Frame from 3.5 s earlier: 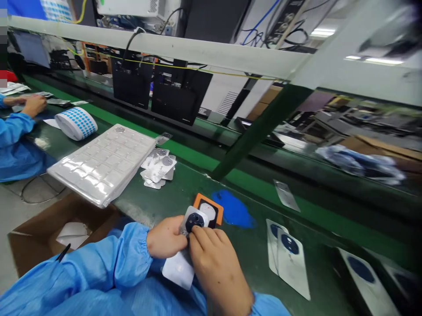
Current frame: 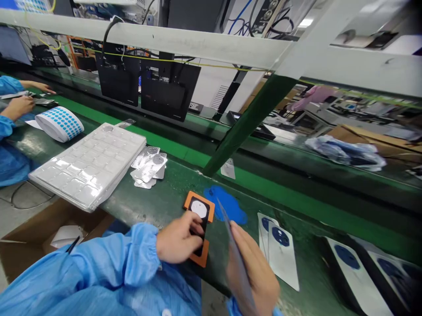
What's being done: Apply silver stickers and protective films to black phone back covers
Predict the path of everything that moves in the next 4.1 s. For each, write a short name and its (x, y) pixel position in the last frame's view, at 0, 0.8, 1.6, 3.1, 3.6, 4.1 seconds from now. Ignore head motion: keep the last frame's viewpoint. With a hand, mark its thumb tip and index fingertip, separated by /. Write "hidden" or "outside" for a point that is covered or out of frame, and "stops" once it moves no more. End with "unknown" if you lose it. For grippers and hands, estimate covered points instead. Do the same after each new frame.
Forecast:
silver and grey phone back cover: hidden (202, 223) (195, 231) hidden hidden hidden
round silver sticker: (228, 168) (228, 168) (228, 168) (228, 168) (224, 142) (230, 134)
left hand: (202, 240)/(203, 223) (178, 211)/(181, 205) (197, 212)/(193, 208) (150, 159)/(146, 146) (199, 153)/(191, 145) (198, 135)/(191, 133)

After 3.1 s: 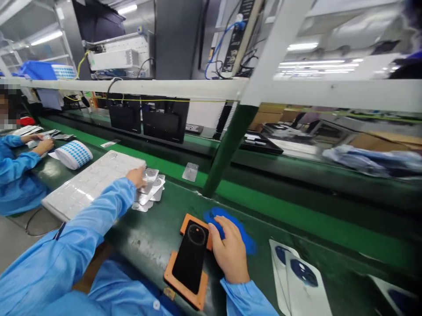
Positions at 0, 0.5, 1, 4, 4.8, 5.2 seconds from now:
round silver sticker: (191, 172) (203, 165) (199, 158) (149, 226) (189, 229) (191, 230)
left hand: (148, 181)/(145, 169) (196, 174)/(188, 167) (193, 157)/(187, 155) (159, 217)/(163, 213) (175, 242)/(175, 237) (177, 242)/(178, 237)
right hand: (210, 224)/(214, 218) (221, 226)/(226, 218) (221, 225)/(225, 218) unknown

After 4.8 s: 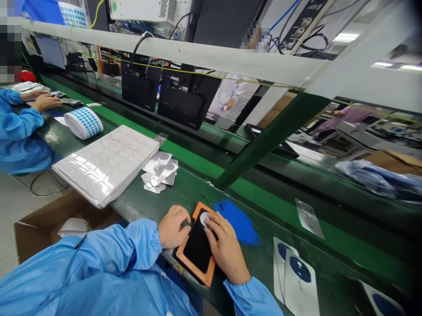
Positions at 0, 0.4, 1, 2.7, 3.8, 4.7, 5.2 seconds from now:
silver and grey phone back cover: (301, 285) (301, 285) (293, 281) (201, 279) (200, 281) (201, 284) (204, 283)
left hand: (187, 227)/(189, 223) (190, 228)/(192, 223) (203, 229)/(208, 225) (210, 283)/(217, 261) (209, 280)/(215, 261) (208, 279)/(215, 258) (210, 278)/(217, 257)
right hand: (207, 229)/(205, 218) (209, 232)/(203, 220) (295, 277)/(332, 294) (219, 279)/(222, 268) (217, 276)/(215, 284) (226, 271)/(220, 272) (221, 279)/(216, 277)

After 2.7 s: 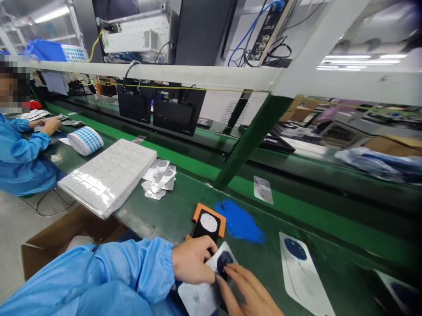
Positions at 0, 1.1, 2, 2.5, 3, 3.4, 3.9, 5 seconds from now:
silver and grey phone back cover: (208, 283) (210, 278) (205, 278) (208, 277) (205, 276) (205, 275) (200, 271) (201, 267)
left hand: (213, 281)/(218, 259) (213, 278)/(217, 259) (210, 277)/(217, 256) (212, 275)/(218, 254) (211, 274)/(216, 251) (210, 271)/(215, 250) (209, 267)/(214, 247) (209, 268)/(214, 245)
right hand: (222, 276)/(225, 265) (220, 273)/(219, 282) (226, 266)/(221, 268) (223, 275)/(218, 273) (221, 273)/(215, 271) (223, 260)/(222, 265) (217, 272)/(211, 261) (218, 261)/(218, 252)

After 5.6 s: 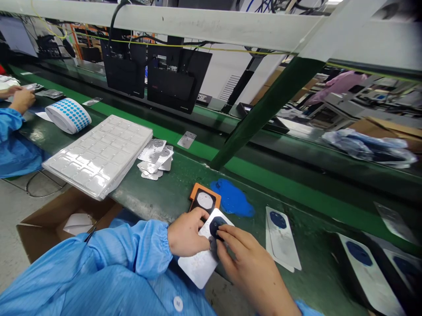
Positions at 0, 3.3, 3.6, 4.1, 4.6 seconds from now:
silver and grey phone back cover: (205, 248) (234, 217) (207, 217) (202, 214) (203, 214)
left hand: (208, 243)/(212, 223) (183, 188)/(184, 188) stops
right hand: (220, 238)/(216, 230) (229, 213)/(228, 199) (214, 218)/(204, 204) (212, 215)/(200, 204) (214, 216)/(200, 204)

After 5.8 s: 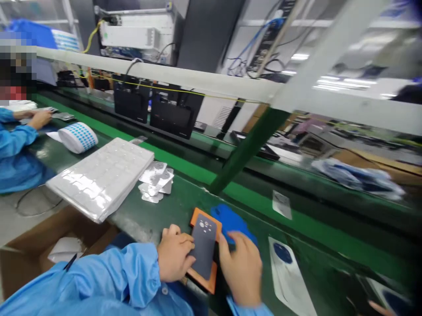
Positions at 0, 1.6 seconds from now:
left hand: (197, 259)/(196, 249) (87, 217)/(88, 209)
right hand: (216, 235)/(223, 231) (169, 234)/(173, 229)

